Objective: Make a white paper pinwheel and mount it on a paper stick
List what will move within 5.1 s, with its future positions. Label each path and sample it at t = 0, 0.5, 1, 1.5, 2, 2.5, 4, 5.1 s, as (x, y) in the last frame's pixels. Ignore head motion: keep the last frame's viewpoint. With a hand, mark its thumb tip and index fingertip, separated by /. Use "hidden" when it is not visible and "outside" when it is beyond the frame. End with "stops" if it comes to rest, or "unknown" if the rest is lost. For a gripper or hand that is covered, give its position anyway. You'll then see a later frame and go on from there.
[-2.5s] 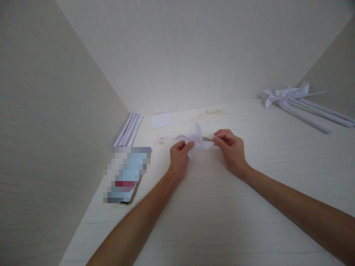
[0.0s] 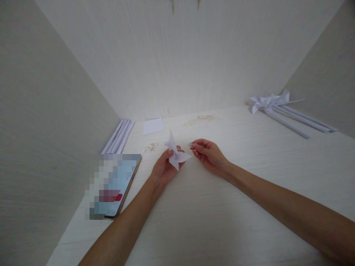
white paper pinwheel: (176, 155) (178, 156) (181, 156) (181, 155) (181, 154) (182, 154) (178, 152) (172, 145)
small wooden toothpick: (192, 149) (194, 155) (200, 143) (196, 141) (196, 148) (195, 148) hidden hidden
left hand: (175, 150)/(172, 151) (178, 151)/(176, 152) (179, 152)/(178, 151) (179, 151)/(177, 149) (180, 151)/(178, 148) (180, 152)/(179, 148) (176, 149)/(174, 147) (172, 145)/(167, 144)
right hand: (193, 145)/(193, 143) (196, 142)/(198, 145) (197, 144)/(199, 142) (194, 143)/(193, 139) (194, 144)/(196, 142) (194, 143)/(195, 142) (193, 145)/(193, 144) (200, 137)/(202, 145)

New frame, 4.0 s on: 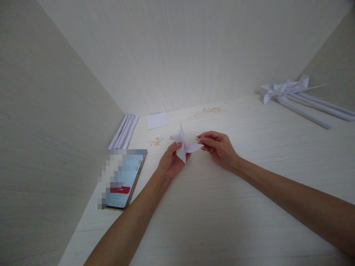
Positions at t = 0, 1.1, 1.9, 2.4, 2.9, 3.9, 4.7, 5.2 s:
white paper pinwheel: (185, 146) (178, 139) (190, 139) stops
left hand: (182, 143)/(180, 141) (178, 139)/(173, 138) (188, 143)/(187, 147) (190, 144)/(189, 147) (188, 145)/(191, 148) stops
right hand: (201, 139)/(200, 138) (207, 130)/(209, 138) (197, 141)/(200, 150) (196, 141)/(200, 150) (194, 144)/(197, 155) (193, 144)/(197, 153) (195, 144)/(200, 152) (195, 144)/(201, 153)

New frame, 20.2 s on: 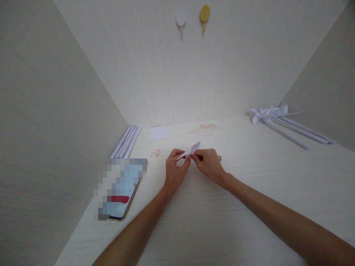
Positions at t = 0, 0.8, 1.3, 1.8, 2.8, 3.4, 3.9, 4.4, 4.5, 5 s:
white paper pinwheel: (190, 152) (190, 152) (188, 151) (189, 150) (190, 151) (193, 150) (193, 148) (192, 149) (193, 149) (193, 145)
left hand: (189, 157)/(192, 158) (189, 156)/(192, 157) (189, 156)/(192, 154) (188, 156)/(190, 155) (189, 155)/(193, 152) (192, 158)/(194, 146) (193, 158)/(195, 146) (188, 154)/(193, 150) (190, 155)/(194, 150) (191, 155)/(192, 147)
right hand: (191, 156)/(195, 164) (189, 154)/(192, 160) (191, 151)/(194, 160) (190, 152)/(193, 160) (193, 151)/(193, 160) (194, 148)/(198, 158) (194, 148)/(197, 159) (193, 155)/(193, 160) (194, 153)/(194, 160) (194, 149)/(195, 158)

